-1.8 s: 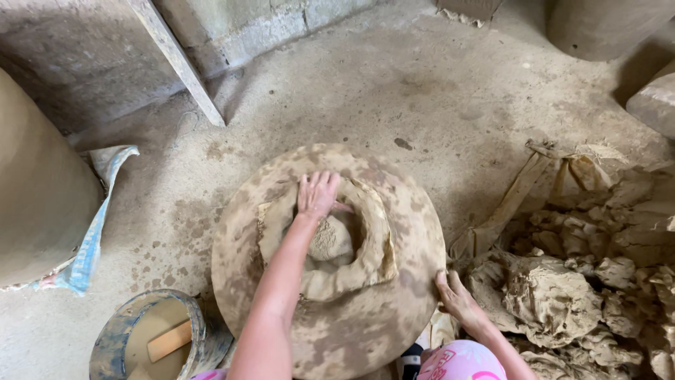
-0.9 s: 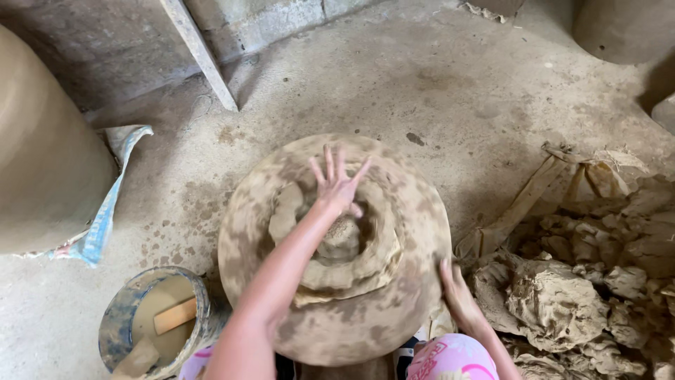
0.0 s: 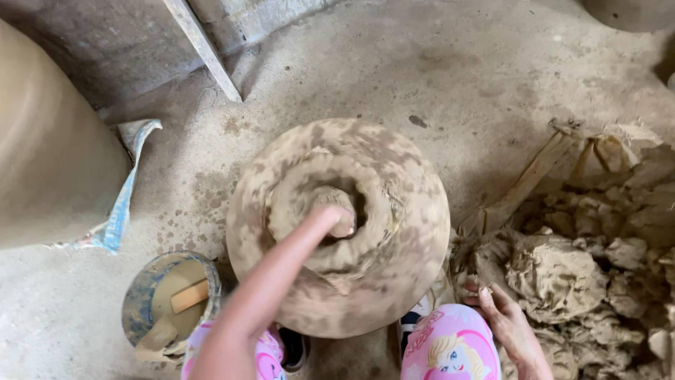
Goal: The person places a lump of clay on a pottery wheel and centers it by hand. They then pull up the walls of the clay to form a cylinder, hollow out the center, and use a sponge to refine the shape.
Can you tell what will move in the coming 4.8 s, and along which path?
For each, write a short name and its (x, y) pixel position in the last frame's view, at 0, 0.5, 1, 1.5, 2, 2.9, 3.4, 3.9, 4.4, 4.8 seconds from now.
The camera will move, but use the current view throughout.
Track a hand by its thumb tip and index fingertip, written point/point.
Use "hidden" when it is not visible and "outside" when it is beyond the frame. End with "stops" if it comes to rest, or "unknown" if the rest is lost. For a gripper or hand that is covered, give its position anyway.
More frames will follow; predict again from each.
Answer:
left hand: (354, 218)/(350, 219) (345, 194)/(343, 195) (347, 216)/(344, 216) (348, 214)/(344, 215) (345, 200)/(343, 201) (344, 230)/(341, 230) (345, 210)/(343, 211) (357, 221)/(355, 221) (350, 230)/(347, 231) (348, 225)/(345, 226)
right hand: (482, 295)/(470, 291) (496, 294)/(482, 287) (502, 283)/(487, 272) (508, 282)/(489, 271) (508, 281)/(490, 267) (513, 285)/(491, 269) (518, 283)/(499, 266) (518, 281)/(496, 264) (520, 284)/(498, 266) (523, 286)/(503, 269)

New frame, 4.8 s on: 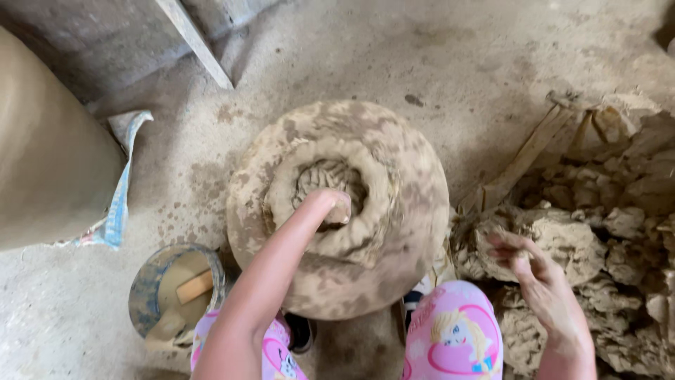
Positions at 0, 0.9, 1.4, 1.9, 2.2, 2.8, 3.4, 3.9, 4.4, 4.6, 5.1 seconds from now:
round mottled pottery wheel: (337, 209) (338, 206) (341, 200) (346, 196) (346, 197) (348, 192) (346, 197) (335, 203) (312, 222) stops
thick ring-shaped clay pot base: (329, 196) (330, 187) (332, 187) (344, 184) (342, 188) (343, 181) (340, 187) (330, 183) (320, 198) stops
small scrap of wet clay: hidden hidden hidden hidden hidden hidden hidden hidden (240, 199) (263, 170) (264, 184)
small handful of clay: hidden hidden hidden hidden hidden hidden hidden hidden outside outside (480, 203)
left hand: (345, 204)/(342, 205) (350, 193)/(348, 193) (298, 187)/(286, 175) (291, 234)/(260, 200) (290, 239)/(260, 207) (296, 242)/(268, 209) (299, 244)/(274, 217) (305, 239)/(272, 216) (251, 215)/(224, 202) (281, 179)/(263, 166) (278, 177)/(259, 163)
right hand: (518, 252)/(498, 236) (512, 253)/(492, 237) (460, 153)/(452, 153) (462, 236)/(462, 241) (468, 134)/(464, 135) (480, 192)/(486, 191) (463, 256)/(462, 248) (519, 281)/(514, 265) outside outside (490, 243)/(466, 205)

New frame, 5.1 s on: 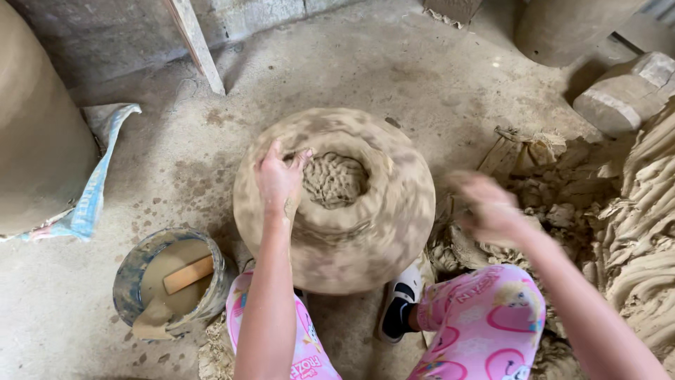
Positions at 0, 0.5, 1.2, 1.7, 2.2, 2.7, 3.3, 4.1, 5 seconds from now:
thick ring-shaped clay pot base: (335, 183) (332, 183) (332, 178) (334, 177) (329, 188) (331, 190) (327, 188) (321, 200) (319, 190)
small scrap of wet clay: (291, 160) (275, 165) (304, 159) (296, 164) (334, 143) (362, 149) hidden hidden hidden
small handful of clay: (461, 190) (346, 168) (355, 158) (328, 153) hidden hidden hidden hidden hidden
left hand: (306, 155)/(289, 142) (269, 150)/(267, 145) (316, 159)/(304, 150) (313, 165)/(298, 154) (341, 158)/(335, 151) (345, 159)/(346, 164) (327, 193)/(326, 198) (318, 194)/(317, 198) (316, 197)/(315, 201)
right hand: (467, 221)/(451, 192) (333, 180)/(343, 175) (346, 161)/(345, 151) (339, 164)/(329, 152) (403, 134)/(403, 116) (441, 199)/(409, 202) (433, 204)/(404, 206) (445, 204)/(412, 206) (449, 200)/(415, 201)

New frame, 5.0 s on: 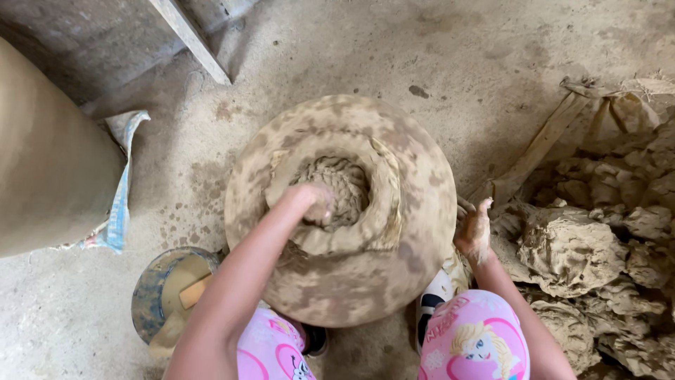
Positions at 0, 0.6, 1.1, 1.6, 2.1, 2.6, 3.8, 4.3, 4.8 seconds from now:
left hand: (329, 203)/(328, 207) (335, 199)/(333, 203) (341, 212)/(339, 217) (328, 205)/(325, 204) (343, 218)/(339, 220) (352, 198)/(348, 203) (344, 189)/(344, 169) (333, 164)/(301, 140) (341, 163)/(322, 131)
right hand: (492, 197)/(450, 195) (494, 195)/(456, 193) (498, 194)/(462, 191) (501, 193)/(465, 189) (490, 165)/(456, 168) (443, 248)/(431, 246) (474, 190)/(472, 183) (453, 163)/(462, 156) (437, 154)/(455, 151)

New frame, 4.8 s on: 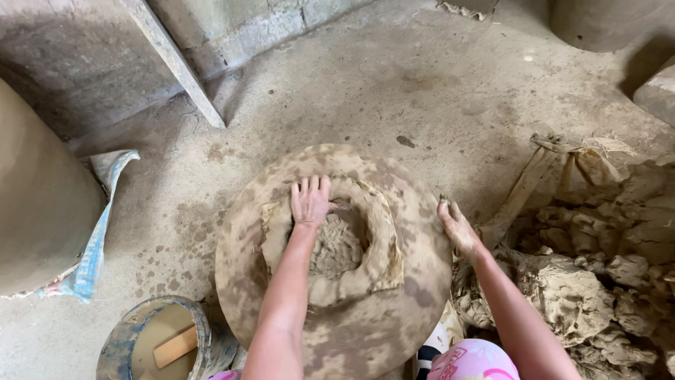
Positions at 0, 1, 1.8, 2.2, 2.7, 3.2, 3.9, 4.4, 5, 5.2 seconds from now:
round mottled pottery wheel: (333, 263) (331, 263) (331, 260) (332, 258) (333, 262) (337, 262) (328, 257) (342, 261) (320, 272) (333, 259)
thick ring-shaped clay pot base: (328, 242) (329, 244) (326, 247) (324, 243) (326, 244) (331, 240) (327, 239) (338, 244) (336, 236) (338, 230)
left hand: (340, 205)/(323, 173) (353, 208)/(325, 167) (357, 211)/(327, 165) (353, 214)/(338, 168) (352, 219)/(325, 163) (348, 200)/(334, 162) (358, 210)/(347, 155) (346, 228)/(346, 216) (321, 239)/(314, 235) (322, 233)/(314, 235)
right hand: (437, 202)/(451, 199) (436, 248)/(447, 246) (436, 255)/(443, 248) (457, 227)/(463, 216) (446, 274)/(450, 267) (448, 205)/(457, 203) (444, 199)/(450, 185) (438, 210)/(445, 222) (382, 324)/(380, 292) (432, 184)/(447, 179)

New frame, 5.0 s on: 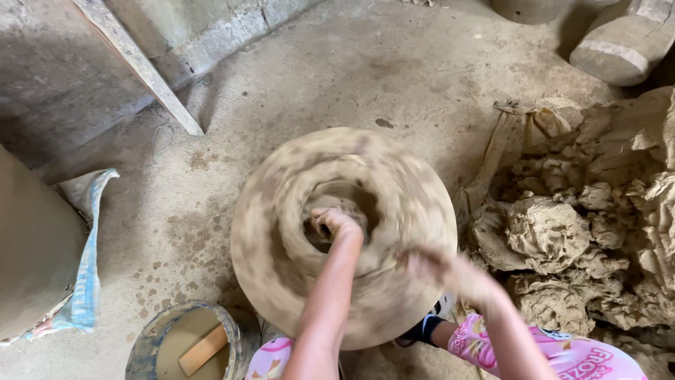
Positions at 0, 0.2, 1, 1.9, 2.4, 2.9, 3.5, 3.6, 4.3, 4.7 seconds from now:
round mottled pottery wheel: (344, 239) (344, 236) (348, 236) (342, 236) (347, 228) (347, 225) (347, 227) (346, 226) (354, 249) (354, 249)
thick ring-shaped clay pot base: (340, 218) (341, 211) (338, 219) (338, 215) (342, 215) (342, 212) (339, 213) (338, 212) (351, 233) (351, 233)
wad of wet clay scrapings: (317, 226) (314, 229) (315, 231) (313, 229) (313, 228) (312, 230) (329, 227) (328, 227) outside (470, 379)
left hand: (326, 224)/(318, 222) (325, 218)/(318, 222) (325, 221)/(319, 229) (326, 230)/(319, 228) (324, 229)/(322, 224) (330, 232)/(318, 223) (334, 227)/(327, 222) (334, 231)/(332, 228) outside outside
right hand: (410, 267)/(400, 246) (422, 149)/(431, 146) (427, 159)/(427, 148) (444, 205)/(433, 228) (375, 361)/(353, 344) (378, 363)/(355, 345) (378, 369)/(356, 350) (381, 370)/(358, 351) outside outside/(465, 360)

